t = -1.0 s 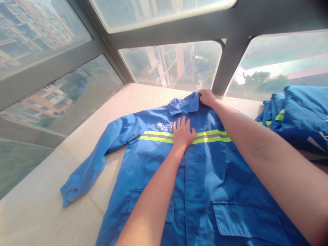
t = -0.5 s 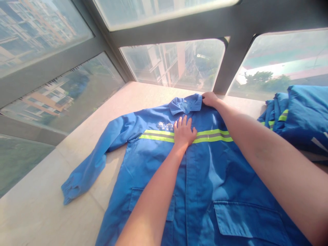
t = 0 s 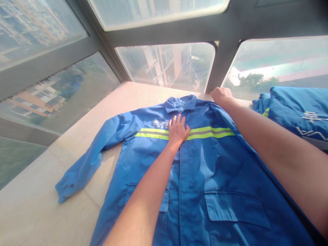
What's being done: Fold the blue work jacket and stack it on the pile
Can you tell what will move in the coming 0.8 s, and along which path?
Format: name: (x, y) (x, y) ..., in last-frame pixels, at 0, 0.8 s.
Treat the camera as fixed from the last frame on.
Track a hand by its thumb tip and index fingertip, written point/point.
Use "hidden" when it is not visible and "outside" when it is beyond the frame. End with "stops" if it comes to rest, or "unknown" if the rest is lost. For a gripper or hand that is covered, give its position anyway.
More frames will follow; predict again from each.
right hand: (209, 99)/(210, 99) (193, 139)/(189, 130)

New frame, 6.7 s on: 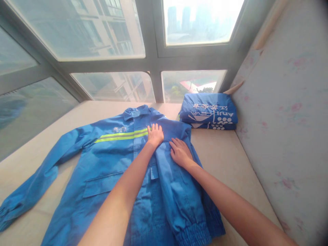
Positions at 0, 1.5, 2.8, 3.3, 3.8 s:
blue work jacket with reflective stripes: (134, 164) (134, 180) (128, 190) (130, 184) (122, 185)
left hand: (170, 138)/(167, 132) (178, 201)/(178, 187) (216, 241)/(199, 222) (199, 239)/(191, 218) outside/(159, 216)
right hand: (172, 149)/(169, 142) (197, 205)/(199, 187) (204, 210)/(201, 216) (184, 143)/(182, 145) (153, 130)/(156, 119)

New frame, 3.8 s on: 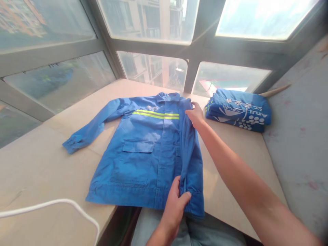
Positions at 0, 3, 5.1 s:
blue work jacket with reflective stripes: (156, 146) (177, 141) (178, 144)
left hand: (188, 192)/(183, 176) (57, 56)/(45, 57) (147, 134)/(144, 129)
right hand: (185, 110)/(189, 102) (189, 124)/(187, 119) (190, 123)/(187, 118)

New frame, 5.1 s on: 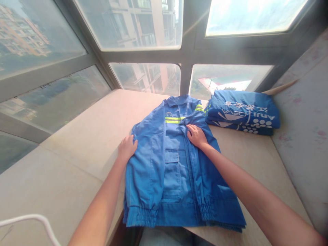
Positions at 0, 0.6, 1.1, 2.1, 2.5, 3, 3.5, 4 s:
blue work jacket with reflective stripes: (177, 157) (175, 160) (177, 161) (180, 161) (189, 157) stops
left hand: (142, 150)/(138, 144) (133, 210)/(125, 201) (138, 207)/(133, 198) (167, 217)/(174, 199) (186, 210)/(190, 199) (192, 230)/(191, 205) (192, 194)/(193, 175) (191, 192)/(191, 176)
right hand: (188, 131)/(185, 126) (188, 132)/(185, 127) (184, 132)/(182, 129) (166, 119)/(166, 112) (174, 120)/(177, 114) (176, 124)/(173, 118) (170, 132)/(169, 125) (175, 149)/(172, 142)

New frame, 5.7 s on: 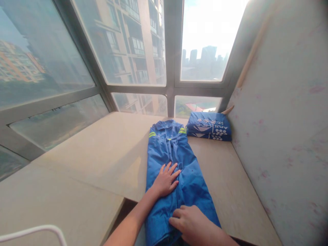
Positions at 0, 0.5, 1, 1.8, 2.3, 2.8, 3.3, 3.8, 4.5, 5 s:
blue work jacket with reflective stripes: (174, 174) (168, 174) (168, 160) (169, 160) (173, 165) (173, 165) (173, 168) (173, 171) stops
right hand: (179, 231)/(176, 229) (174, 191)/(164, 196) (162, 135)/(166, 132) (194, 161)/(194, 165) (200, 179)/(201, 176) (198, 177)/(198, 178) (199, 180)/(203, 192) (201, 186)/(204, 188) (191, 156)/(189, 155) (189, 157)/(192, 155)

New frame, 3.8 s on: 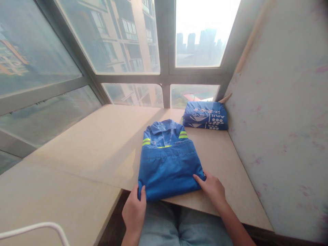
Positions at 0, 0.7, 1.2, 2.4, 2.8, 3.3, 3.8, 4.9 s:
blue work jacket with reflective stripes: (168, 162) (168, 163) (168, 161) (170, 168) (172, 178) (172, 178) (166, 153) (166, 161)
left hand: (143, 187)/(138, 184) (147, 158)/(147, 158) (149, 156)/(147, 154) (165, 173)/(168, 160) (168, 182)/(173, 169) (173, 172)/(180, 164) (141, 151)/(146, 150) (142, 166)/(135, 167)
right hand: (195, 175)/(199, 175) (186, 146)/(184, 146) (184, 147)/(187, 146) (178, 170)/(176, 157) (178, 223)/(172, 198) (176, 210)/(170, 206) (161, 127)/(161, 127) (188, 155)/(194, 152)

